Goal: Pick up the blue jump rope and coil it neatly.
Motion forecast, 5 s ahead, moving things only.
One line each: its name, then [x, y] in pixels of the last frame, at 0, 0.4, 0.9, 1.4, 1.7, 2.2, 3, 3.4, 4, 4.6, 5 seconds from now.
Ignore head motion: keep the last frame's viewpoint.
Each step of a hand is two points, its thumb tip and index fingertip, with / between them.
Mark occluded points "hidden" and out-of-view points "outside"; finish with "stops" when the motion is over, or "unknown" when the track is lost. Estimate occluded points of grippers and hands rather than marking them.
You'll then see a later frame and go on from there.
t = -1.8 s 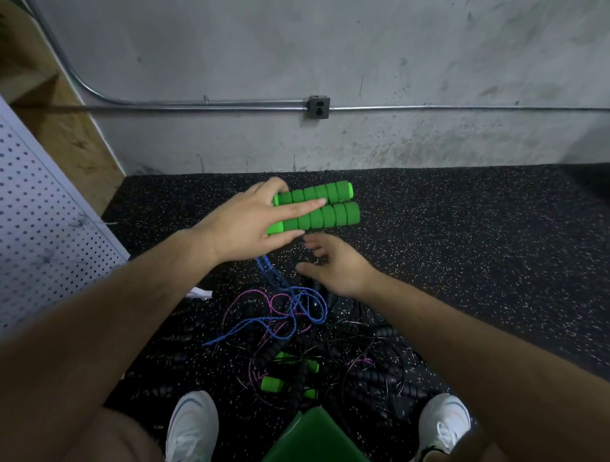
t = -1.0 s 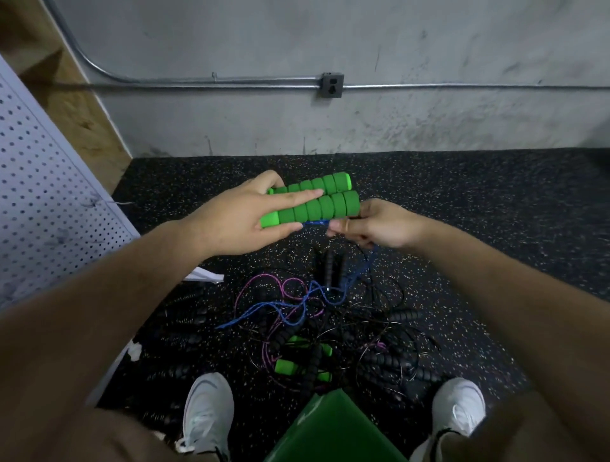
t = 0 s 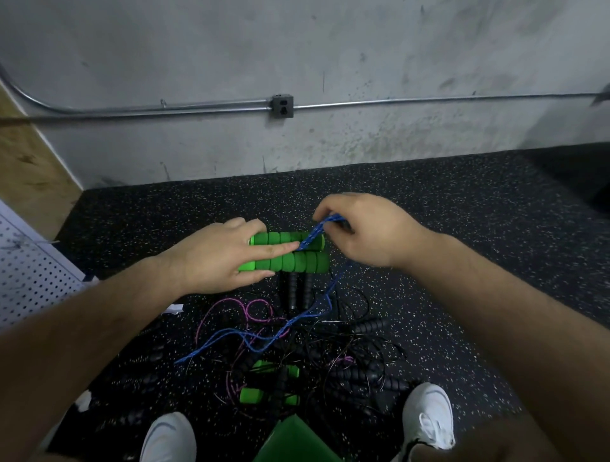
blue jump rope with green handles: [287, 252] [303, 246] [267, 225] [292, 271] [294, 248] [258, 239] [293, 293] [271, 249] [295, 262] [302, 229] [273, 230]
left hand: [270, 272]/[298, 241] [278, 263]/[309, 230] [247, 249]/[272, 210] [269, 285]/[302, 259] [270, 265]/[297, 232] [240, 257]/[266, 225] [266, 307]/[293, 272] [241, 270]/[267, 224] [272, 279]/[291, 227] [279, 250]/[282, 194] [251, 253]/[262, 202]
right hand: [326, 222]/[319, 220] [326, 232]/[313, 231] [283, 262]/[286, 282] [320, 228]/[318, 227] [313, 244]/[303, 240] [271, 268]/[285, 287] [309, 258]/[304, 258] [272, 284]/[265, 303] [313, 226]/[316, 231] [302, 253]/[299, 268] [268, 259]/[276, 281]

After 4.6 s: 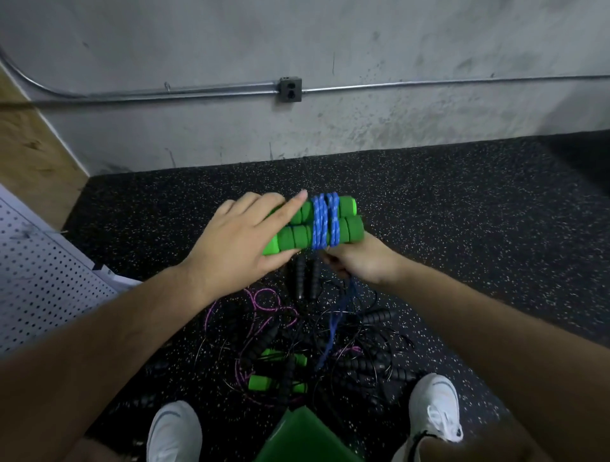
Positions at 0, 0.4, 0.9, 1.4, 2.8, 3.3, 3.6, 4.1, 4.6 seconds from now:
blue jump rope with green handles: [315, 224] [284, 224] [330, 275] [301, 230] [265, 185] [275, 194] [275, 197] [284, 198] [290, 202]
left hand: [290, 245]/[294, 187] [261, 246]/[272, 194] [303, 294]/[320, 236] [271, 253]/[274, 200] [275, 204]/[262, 187] [280, 207]/[262, 157] [271, 221]/[264, 161] [284, 233]/[274, 165] [293, 238]/[280, 167]
right hand: [314, 247]/[310, 263] [280, 255]/[287, 277] [339, 223]/[337, 223] [283, 277]/[294, 300] [284, 230]/[282, 221] [297, 198]/[293, 164] [306, 209]/[300, 202] [317, 220]/[311, 214] [310, 231]/[305, 227]

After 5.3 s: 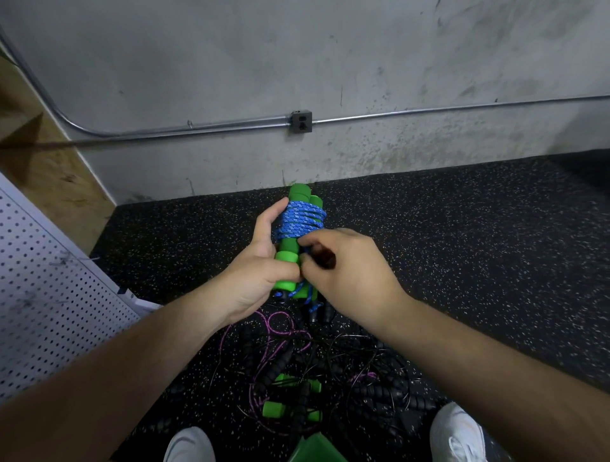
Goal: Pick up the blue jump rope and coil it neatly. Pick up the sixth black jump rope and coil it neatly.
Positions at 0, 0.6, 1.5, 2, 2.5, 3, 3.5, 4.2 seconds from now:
blue jump rope with green handles: [298, 233] [307, 234] [318, 291] [308, 259] [249, 249] [154, 315] [147, 337] [172, 350]
left hand: [296, 282]/[294, 202] [301, 280]/[300, 202] [320, 317]/[325, 277] [294, 275]/[288, 240] [225, 273]/[228, 222] [149, 335]/[155, 305] [143, 354]/[148, 338] [268, 356]/[268, 341]
right hand: [304, 258]/[297, 243] [314, 254]/[307, 251] [313, 246]/[307, 248] [324, 274]/[304, 228] [262, 272]/[258, 223] [192, 326]/[187, 293] [174, 346]/[173, 326] [270, 362]/[267, 340]

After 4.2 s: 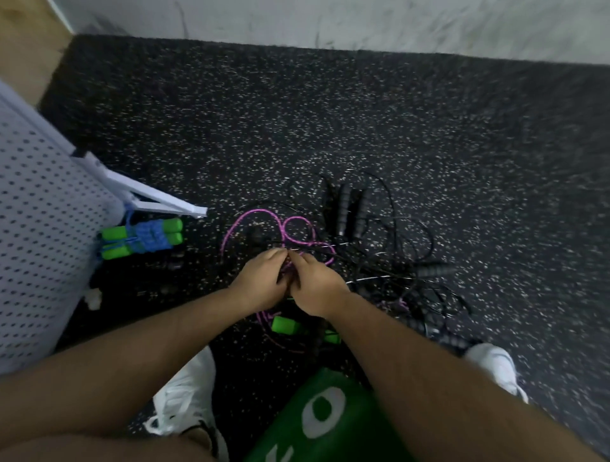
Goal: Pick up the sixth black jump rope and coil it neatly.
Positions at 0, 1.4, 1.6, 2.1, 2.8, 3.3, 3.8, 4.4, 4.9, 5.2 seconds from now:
black jump rope: [351, 211] [365, 215] [381, 225] [367, 204] [379, 196] [406, 175] [379, 185] [362, 172] [399, 169] [388, 168]
left hand: [290, 271]/[290, 252] [388, 243]/[391, 244] [429, 190]/[434, 200] outside outside unknown
right hand: [293, 279]/[289, 251] [382, 255]/[378, 259] [447, 211]/[464, 234] [607, 84]/outside outside [525, 137]/[507, 150] unknown

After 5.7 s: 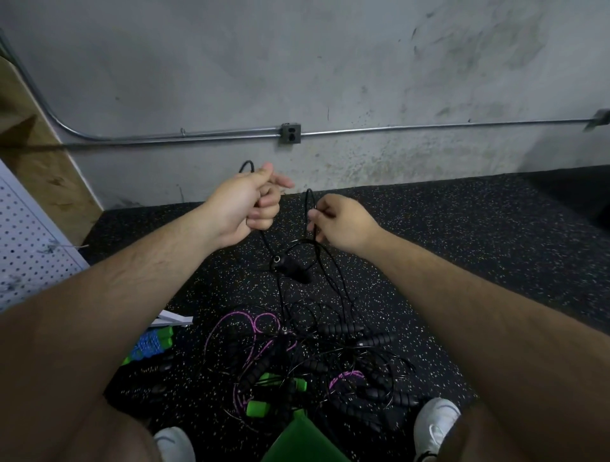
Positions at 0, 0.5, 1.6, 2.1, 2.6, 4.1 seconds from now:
black jump rope: [297, 267] [287, 267] [271, 267] [316, 278] [277, 277] [267, 273]
left hand: [269, 165]/[288, 185] [245, 140]/[266, 158] [262, 187]/[267, 209] [318, 205]/[314, 213] [292, 184]/[299, 192] [253, 239]/[246, 242]
right hand: [310, 214]/[314, 219] [295, 251]/[301, 250] [315, 209]/[315, 213] [315, 177]/[315, 167] [294, 256]/[288, 243] [323, 184]/[335, 161]

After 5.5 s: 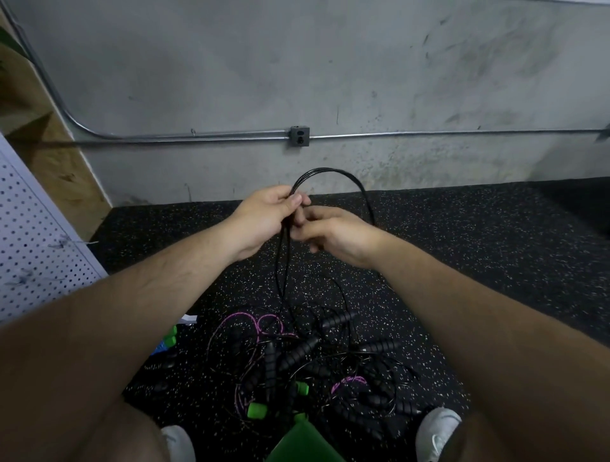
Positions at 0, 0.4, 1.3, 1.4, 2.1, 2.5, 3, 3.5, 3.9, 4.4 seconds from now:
black jump rope: [286, 281] [289, 280] [294, 281] [294, 281] [280, 293] [285, 292] [279, 297] [280, 306] [282, 297] [286, 298]
left hand: [299, 193]/[309, 200] [286, 171]/[300, 182] [299, 175]/[316, 187] [309, 206]/[321, 212] [318, 218]/[322, 239] [315, 220]/[316, 237] [321, 225]/[322, 243] [316, 227]/[320, 246] [311, 206]/[317, 223] [292, 175]/[306, 195]
right hand: [293, 237]/[290, 229] [276, 241]/[280, 250] [294, 205]/[291, 213] [304, 180]/[300, 192] [321, 209]/[313, 204] [336, 196]/[333, 198] [322, 221]/[317, 220] [357, 218]/[337, 192] [306, 244]/[316, 248] [281, 240]/[285, 248]

